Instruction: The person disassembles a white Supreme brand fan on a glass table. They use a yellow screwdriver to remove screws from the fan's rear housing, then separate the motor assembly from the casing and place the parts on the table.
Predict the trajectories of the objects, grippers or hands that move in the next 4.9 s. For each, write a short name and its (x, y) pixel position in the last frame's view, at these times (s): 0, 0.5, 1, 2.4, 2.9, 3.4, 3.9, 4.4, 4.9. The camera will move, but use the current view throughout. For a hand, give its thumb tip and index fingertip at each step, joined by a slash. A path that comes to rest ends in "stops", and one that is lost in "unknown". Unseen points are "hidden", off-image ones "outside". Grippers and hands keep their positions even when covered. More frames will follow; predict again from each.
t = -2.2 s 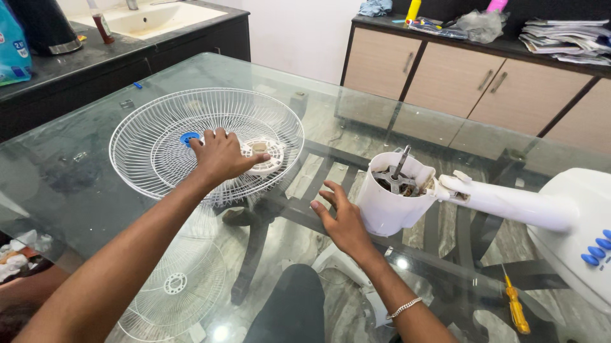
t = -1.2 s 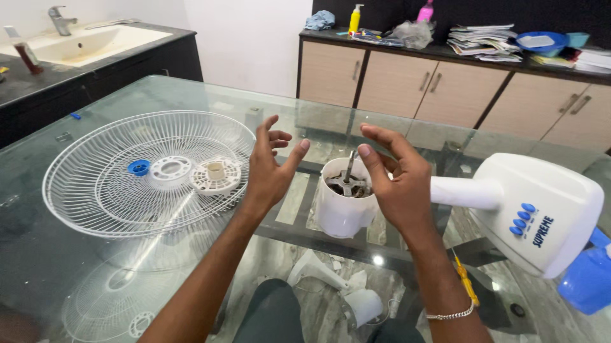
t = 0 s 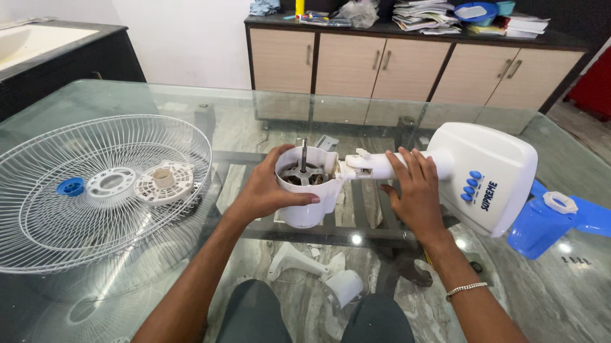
white plastic motor cover: (307, 191) (310, 181) stops
yellow screwdriver: (428, 257) (428, 257) (428, 257) (428, 257) (430, 256) (445, 267) (443, 258) stops
left hand: (315, 203)/(294, 147) (312, 216)/(304, 149) (310, 233)/(305, 159) (295, 175)/(292, 156) (288, 176)/(286, 158) stops
right hand: (383, 188)/(390, 154) (393, 182)/(394, 154) (395, 184)/(391, 156) (405, 210)/(413, 208) (423, 243)/(429, 239) (435, 248)/(436, 240) (435, 250)/(441, 244) stops

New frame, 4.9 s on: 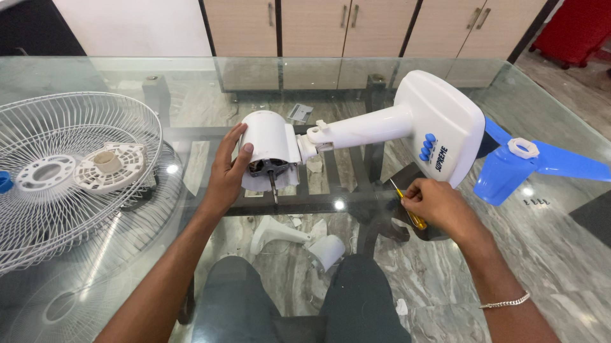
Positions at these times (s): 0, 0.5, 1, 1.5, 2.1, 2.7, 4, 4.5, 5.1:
left hand: (248, 146)/(246, 126) (249, 146)/(247, 125) (253, 145)/(248, 124) (254, 146)/(248, 124) (246, 135)/(230, 116) (275, 123)/(252, 126) (277, 125)/(249, 126) (277, 125)/(249, 126) (275, 125)/(246, 133)
right hand: (404, 203)/(411, 201) (403, 191)/(414, 188) (339, 155)/(344, 139) (312, 149)/(316, 132) (317, 161)/(317, 128) stops

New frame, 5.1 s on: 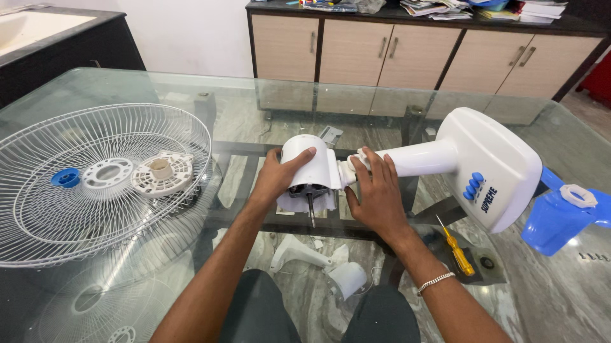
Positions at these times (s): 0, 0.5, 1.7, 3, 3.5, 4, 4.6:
left hand: (309, 152)/(279, 156) (310, 152)/(283, 156) (307, 152)/(275, 155) (316, 183)/(294, 136) (315, 180)/(292, 136) (286, 143)/(275, 154) (271, 159)/(275, 163)
right hand: (348, 191)/(354, 157) (348, 191)/(354, 157) (325, 194)/(325, 206) (311, 208)/(310, 227) (315, 204)/(312, 225) (371, 174)/(365, 182) (371, 167)/(363, 168)

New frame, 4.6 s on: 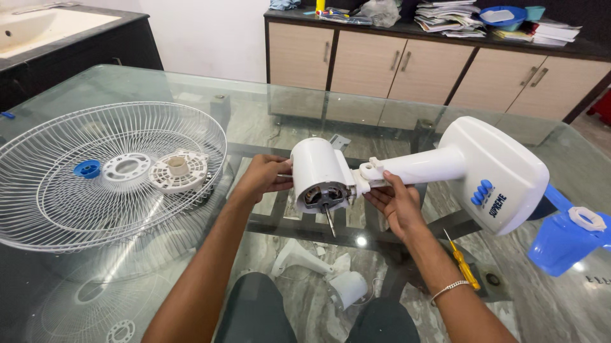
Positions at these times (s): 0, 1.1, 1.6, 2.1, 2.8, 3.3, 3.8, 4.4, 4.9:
white plastic motor cover: (319, 169) (326, 171) (321, 164) (321, 164) (324, 156) (326, 150) (313, 136) (310, 138) (307, 140)
left hand: (289, 159)/(293, 164) (319, 169)/(305, 164) (314, 158)/(290, 155) (316, 171)/(303, 152) (299, 137)/(295, 135) (326, 155)/(313, 145) (315, 133)/(298, 131) (301, 134)/(294, 131) (285, 133)/(280, 134)
right hand: (388, 174)/(379, 175) (402, 164)/(392, 165) (379, 181)/(369, 204) (328, 206)/(326, 226) (329, 212)/(326, 230) (331, 209)/(324, 228) (333, 204)/(323, 221) stops

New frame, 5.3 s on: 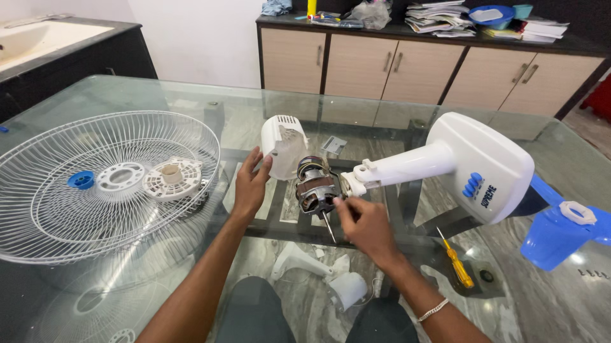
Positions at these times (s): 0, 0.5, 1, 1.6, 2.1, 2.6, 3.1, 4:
white Supreme fan body with motor: (428, 160) (428, 160) (431, 162) (431, 161) (431, 160) (444, 166) stops
white plastic motor cover: (284, 146) (283, 146) (262, 149) (261, 137) (270, 131) (292, 124) (302, 114) (328, 124)
left hand: (268, 158)/(257, 147) (268, 159)/(254, 146) (258, 144)/(235, 131) (271, 133)/(234, 134) (236, 131)/(263, 145) (290, 136)/(268, 116) (315, 148)/(257, 109) (295, 127)/(311, 131)
right hand: (337, 203)/(340, 216) (384, 186)/(389, 168) (380, 190)/(392, 168) (378, 189)/(387, 168) (376, 184)/(385, 165) (328, 146)/(333, 136) (312, 159)/(328, 131) (312, 180)/(355, 115)

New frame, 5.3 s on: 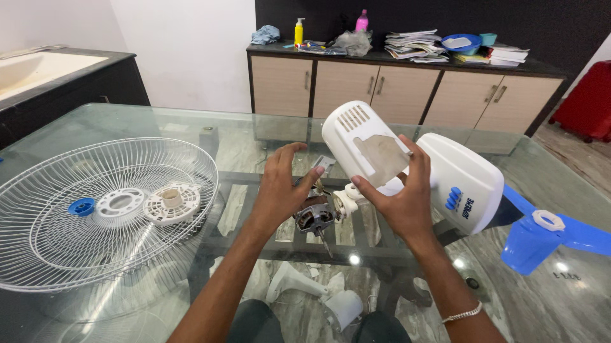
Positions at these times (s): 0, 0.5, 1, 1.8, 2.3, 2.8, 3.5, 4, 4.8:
white plastic motor cover: (366, 146) (510, 141) outside outside outside outside outside outside outside
left hand: (321, 170)/(303, 146) (332, 163)/(313, 140) (331, 174)/(321, 153) (326, 169)/(319, 154) (325, 168)/(319, 157) (323, 169)/(317, 159) (325, 169)/(321, 160) stops
right hand: (355, 180)/(400, 136) (489, 195)/(571, 142) outside outside outside outside outside outside outside

